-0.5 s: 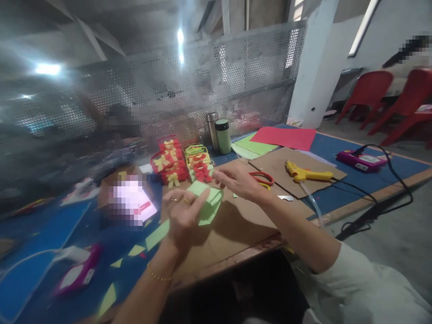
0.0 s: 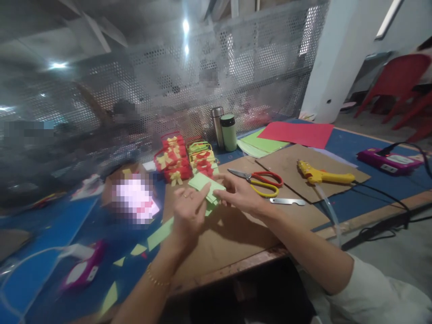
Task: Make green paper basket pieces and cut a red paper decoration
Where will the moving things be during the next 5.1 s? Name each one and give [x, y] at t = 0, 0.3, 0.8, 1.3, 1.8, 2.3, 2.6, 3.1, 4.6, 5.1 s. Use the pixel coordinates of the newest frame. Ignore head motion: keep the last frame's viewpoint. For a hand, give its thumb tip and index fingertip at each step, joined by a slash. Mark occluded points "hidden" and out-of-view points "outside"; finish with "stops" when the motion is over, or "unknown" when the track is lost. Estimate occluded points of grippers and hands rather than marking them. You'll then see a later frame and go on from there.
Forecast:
folded green paper basket: [207, 191] [208, 184] [193, 189] [211, 199] [213, 204] [211, 202] [214, 206] [216, 196] [210, 197] [212, 198]
left hand: [203, 198]/[213, 185] [200, 194]/[199, 179] [200, 187]/[196, 179] [218, 200]/[210, 208] [218, 204]/[216, 205] [215, 203]/[214, 200] [216, 206]/[217, 200] [210, 199]/[210, 196] [204, 194]/[205, 191] [206, 195]/[207, 193]
right hand: [211, 193]/[211, 182] [214, 191]/[215, 174] [205, 202]/[207, 180] [208, 198]/[213, 182] [212, 193]/[217, 192] [212, 196]/[217, 194] [216, 202]/[215, 196] [218, 193]/[218, 186] [215, 197]/[212, 192] [220, 196]/[219, 197]

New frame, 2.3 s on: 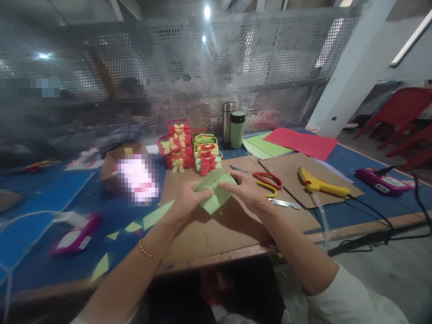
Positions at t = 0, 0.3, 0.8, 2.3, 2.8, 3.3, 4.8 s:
folded green paper basket: [215, 190] [217, 194] [220, 185] [213, 186] [214, 187] [227, 167] [205, 189]
long green paper strip: [159, 214] [159, 214] [159, 214] [159, 214] [159, 214] [165, 211] [201, 234]
left hand: [216, 192]/[215, 190] [217, 195]/[218, 190] [211, 188]/[211, 186] [206, 183]/[206, 181] [207, 184]/[208, 183] [200, 188]/[197, 184] [218, 225]/[225, 213]
right hand: [216, 185]/[220, 184] [217, 191]/[217, 186] [221, 184]/[221, 177] [216, 187]/[214, 183] [222, 187]/[219, 188] [238, 169]/[238, 171] unknown

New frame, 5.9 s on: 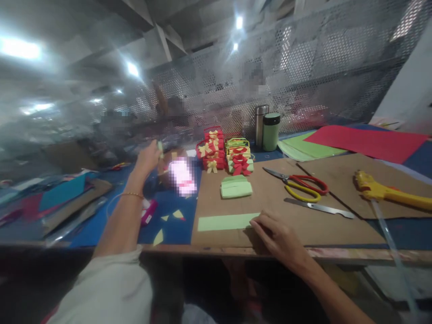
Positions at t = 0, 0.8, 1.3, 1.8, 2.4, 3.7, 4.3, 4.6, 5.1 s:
long green paper strip: [229, 221] [230, 222] [254, 236] [259, 239] [256, 232] [245, 225] stops
left hand: [157, 146]/[157, 141] [208, 233]/[212, 242] [242, 255]/[243, 240] [240, 248]/[247, 242] [233, 233]/[241, 232] [231, 230]/[232, 234] [224, 226]/[223, 234] stops
right hand: [254, 222]/[253, 231] [252, 241]/[248, 223] [277, 252]/[272, 236] [281, 249]/[275, 244] [281, 242]/[273, 241] [268, 230]/[269, 238] [271, 223]/[276, 230] [271, 223]/[277, 229] [272, 224]/[278, 227]

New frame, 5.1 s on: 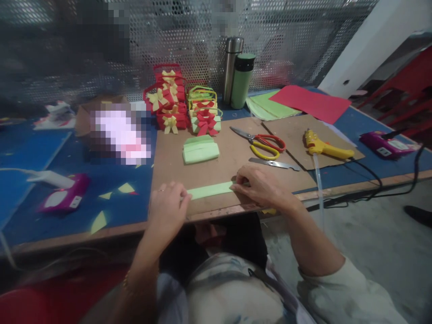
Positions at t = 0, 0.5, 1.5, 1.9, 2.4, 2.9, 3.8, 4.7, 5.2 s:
left hand: [185, 195]/[184, 201] [185, 193]/[183, 202] [182, 194]/[179, 204] [182, 195]/[182, 196] [195, 212]/[203, 196] [197, 210]/[210, 193] [208, 206]/[219, 191] stops
right hand: [235, 185]/[240, 187] [242, 182]/[243, 182] [233, 197]/[220, 193] [233, 196]/[221, 194] [233, 195]/[220, 193] [233, 197]/[220, 191] [232, 197]/[219, 189] [268, 192]/[253, 186] [235, 201]/[231, 196]

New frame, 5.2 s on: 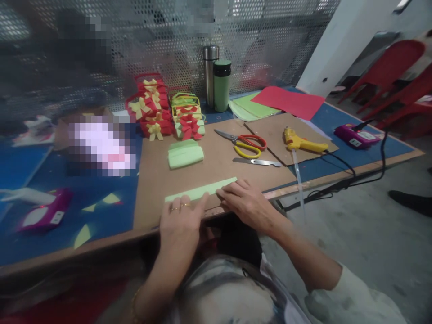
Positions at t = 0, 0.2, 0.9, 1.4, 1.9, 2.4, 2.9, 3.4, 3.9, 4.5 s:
left hand: [190, 209]/[205, 193] [181, 214]/[189, 201] [181, 205]/[182, 202] [185, 201]/[185, 203] [183, 196]/[186, 200] [181, 194]/[182, 198] stops
right hand: [219, 202]/[216, 198] [219, 202]/[217, 199] [219, 195]/[215, 197] [217, 191]/[217, 197] [215, 184]/[217, 191] [217, 181]/[215, 185] [216, 182]/[216, 185] [217, 180]/[216, 184] [215, 178]/[217, 183] [230, 176]/[226, 177]

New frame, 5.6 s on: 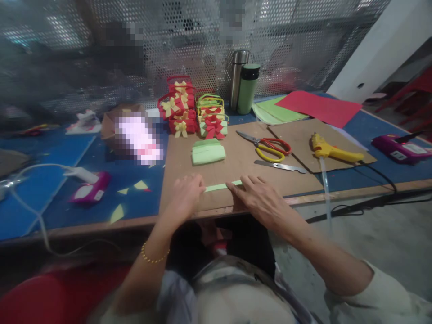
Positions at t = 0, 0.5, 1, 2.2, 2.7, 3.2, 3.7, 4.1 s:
left hand: [200, 187]/[201, 192] [193, 189]/[197, 189] [229, 216]/[223, 191] [192, 187]/[191, 195] [189, 190]/[190, 190] [184, 201]/[197, 197] [193, 201]/[207, 189] [188, 205]/[195, 193]

